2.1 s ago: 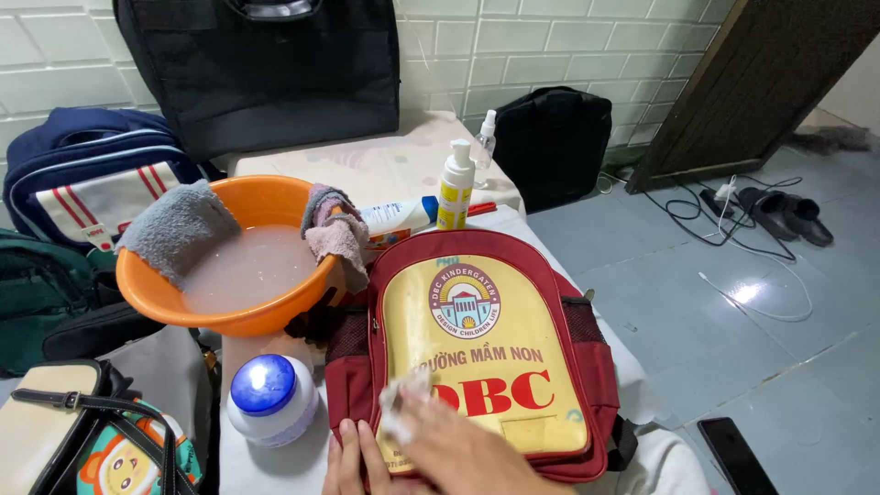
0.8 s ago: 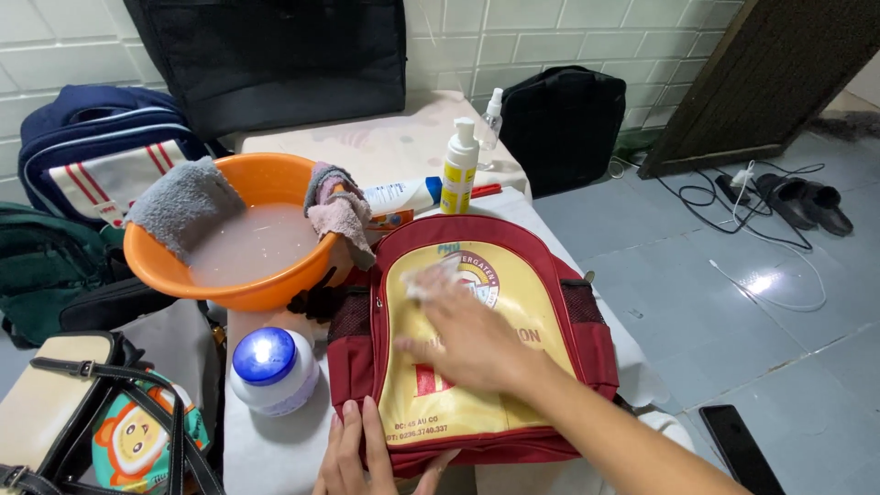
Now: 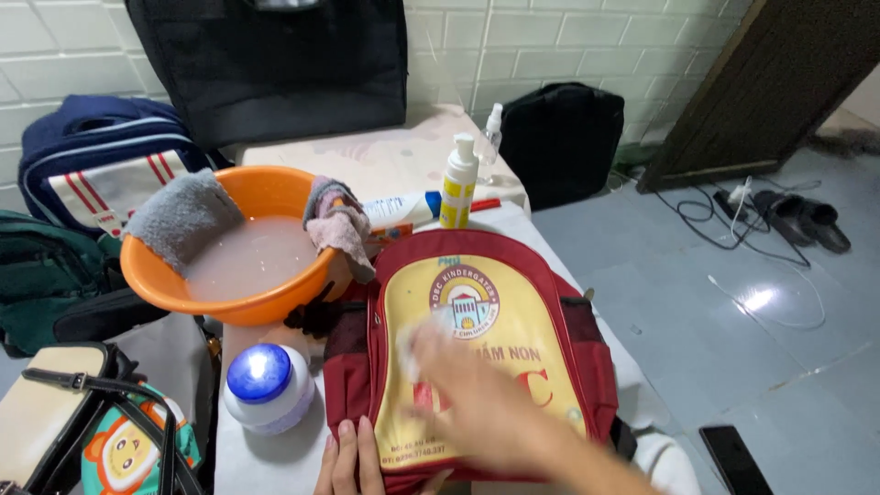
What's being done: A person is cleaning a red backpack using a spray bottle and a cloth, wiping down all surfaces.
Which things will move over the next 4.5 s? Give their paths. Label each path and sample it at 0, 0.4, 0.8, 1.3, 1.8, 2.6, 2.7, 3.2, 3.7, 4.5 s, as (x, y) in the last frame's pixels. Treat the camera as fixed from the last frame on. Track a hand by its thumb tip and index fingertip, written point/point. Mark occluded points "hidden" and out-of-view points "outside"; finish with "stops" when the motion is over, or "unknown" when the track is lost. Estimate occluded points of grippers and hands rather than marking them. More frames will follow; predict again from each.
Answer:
small white cloth: (424, 337) (506, 308) (448, 275) (479, 370) (410, 419) (540, 348) (562, 307) (503, 378) (466, 279) (478, 267)
left hand: (387, 445)/(366, 426) (383, 428)/(376, 427) (380, 424)/(380, 423) (368, 434)/(369, 424) (365, 441)/(374, 419) (488, 452)/(500, 415) (515, 467)/(497, 407) (508, 449)/(494, 400) (512, 459)/(489, 391) (491, 425)/(473, 396)
right hand: (410, 412)/(411, 339) (466, 359)/(491, 306) (420, 316)/(440, 268) (481, 409)/(478, 376) outside/(404, 431) (562, 342)/(528, 324) (580, 307)/(560, 295) (506, 435)/(489, 399) (443, 319)/(459, 275) (448, 303)/(477, 260)

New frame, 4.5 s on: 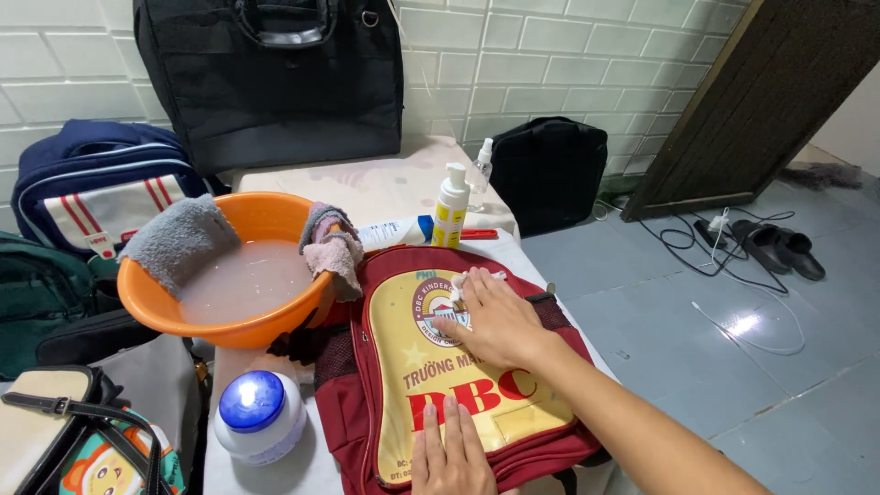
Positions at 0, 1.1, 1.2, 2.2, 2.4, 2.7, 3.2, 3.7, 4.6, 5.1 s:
small white cloth: (467, 286) (498, 302) (501, 330) (513, 395) (501, 341) (486, 312) (398, 464) (373, 345) (341, 400) (358, 359)
red and yellow backpack: (457, 363) (458, 365) (458, 363) (461, 359) (461, 358) (467, 363) (462, 369) (464, 358) (470, 363) (475, 362)
left hand: (479, 441)/(461, 412) (504, 483)/(463, 414) (503, 481)/(464, 413) (505, 480)/(464, 408) (506, 486)/(462, 407) outside/(362, 432) (377, 476)/(350, 435) (459, 491)/(353, 436) (467, 483)/(349, 437) (453, 484)/(348, 432)
right hand: (439, 320)/(467, 280) (462, 356)/(486, 302) (475, 396)/(499, 339) (519, 426)/(503, 395) (493, 385)/(505, 331) (473, 351)/(486, 304) outside/(379, 488) (374, 379)/(371, 330) (352, 417)/(347, 408) (377, 380)/(369, 376)

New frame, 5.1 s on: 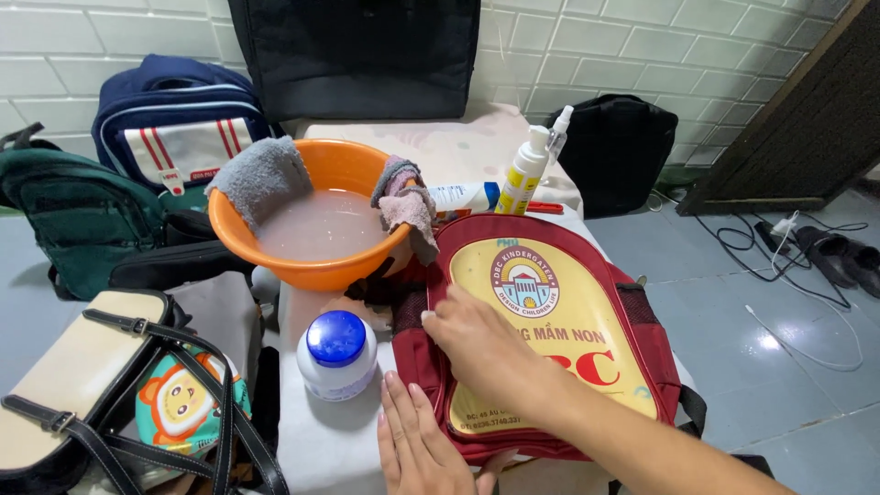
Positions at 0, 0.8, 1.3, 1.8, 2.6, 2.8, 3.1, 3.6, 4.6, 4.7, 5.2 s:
small white cloth: (430, 318) (443, 390) (447, 414) (458, 369) (439, 357) (443, 399) (445, 336) (476, 357) (484, 395) (509, 382) (557, 452)
left hand: (510, 453)/(417, 388) (504, 456)/(411, 389) (500, 459)/(414, 388) (519, 453)/(415, 387) (518, 451)/(413, 388) (504, 458)/(415, 388) (509, 452)/(415, 390) (513, 453)/(411, 393) (498, 449)/(468, 419) (500, 451)/(467, 419) (502, 458)/(477, 406)
right hand: (448, 341)/(440, 335) (463, 401)/(455, 401) (461, 422)/(451, 422) (473, 347)/(440, 335) (447, 361)/(456, 356) (454, 393)/(466, 396) (452, 343)/(454, 336) (498, 355)/(472, 332) (487, 398)/(469, 374) (515, 379)/(495, 356) (570, 444)/(559, 429)

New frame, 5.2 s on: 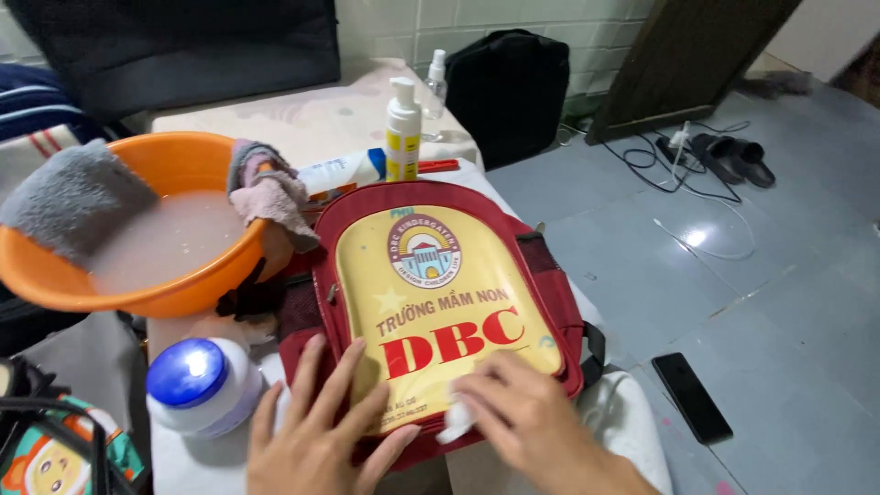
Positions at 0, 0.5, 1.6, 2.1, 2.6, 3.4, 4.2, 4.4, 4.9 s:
small white cloth: (458, 417) (495, 397) (559, 377) (594, 337) (507, 271) (403, 192) (326, 216) (316, 244) (369, 244)
red and yellow backpack: (440, 308) (444, 307) (442, 310) (439, 313) (420, 318) (437, 302) (445, 293) (447, 301) (408, 292)
left hand: (415, 432)/(382, 388) (459, 407)/(435, 394) (447, 382)/(440, 385) (581, 358)/(526, 356) (536, 367)/(523, 373) (470, 331)/(436, 285) (470, 329)/(433, 279) (477, 336)/(438, 291) (377, 278)/(345, 249)
right hand: (470, 405)/(458, 393) (493, 402)/(489, 386) (568, 390)/(562, 375) (602, 345)/(594, 333) (535, 301)/(527, 288) (406, 189)/(404, 182) (334, 212)/(329, 204) (321, 246)/(315, 243) (382, 242)/(358, 199)

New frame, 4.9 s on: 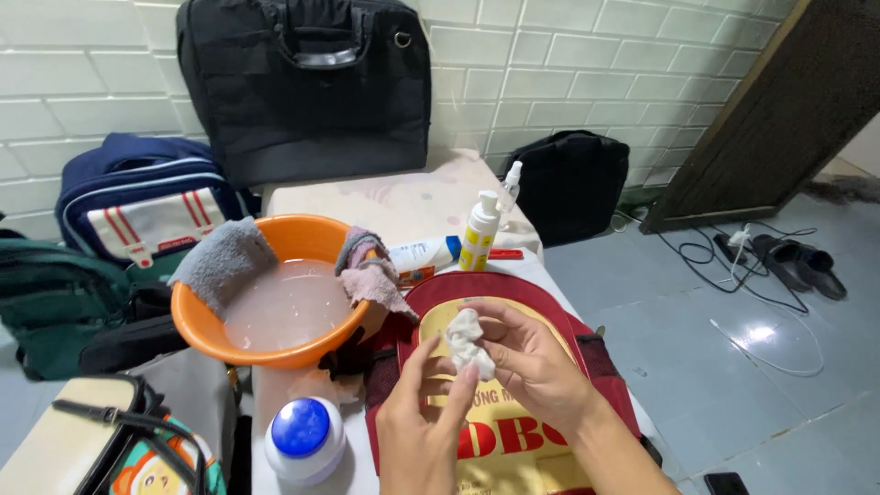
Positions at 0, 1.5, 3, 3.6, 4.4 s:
small white cloth: (467, 345) (410, 305) (398, 361) (477, 351) (259, 280)
left hand: (472, 377)/(442, 342) (457, 448)/(461, 436) (459, 480)/(458, 432) (462, 474)/(458, 430) (461, 448)/(464, 435)
right hand: (482, 347)/(463, 305) (416, 307)/(413, 302) (398, 359)/(394, 360) (500, 341)/(476, 312) (252, 269)/(266, 294)

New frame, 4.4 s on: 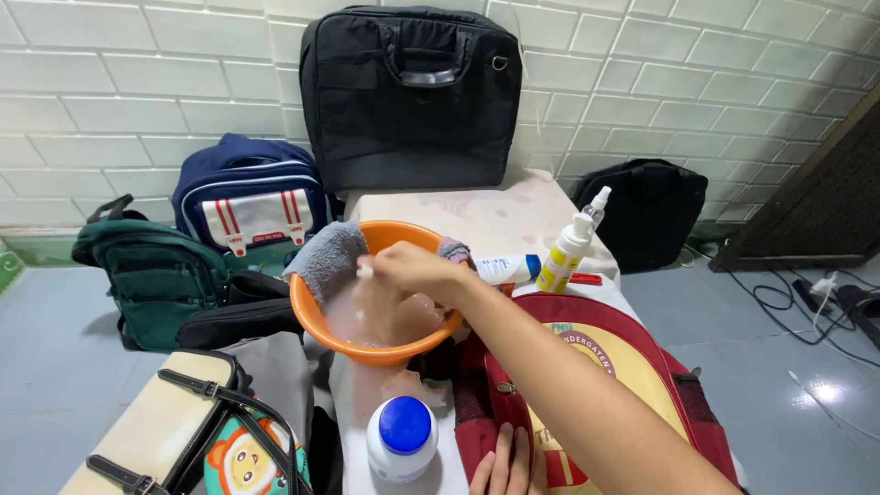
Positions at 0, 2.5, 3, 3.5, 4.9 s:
small white cloth: (366, 272) (381, 241) hidden hidden hidden
red and yellow backpack: (584, 410) hidden (608, 362) (617, 344) (670, 364)
small clear spray bottle: (594, 213) (594, 213) (594, 213) (594, 213) (613, 309)
right hand: (362, 261)/(368, 286) (367, 221)/(367, 254) (427, 250)/(407, 224) (575, 309)/(535, 277) (596, 311)/(579, 270)

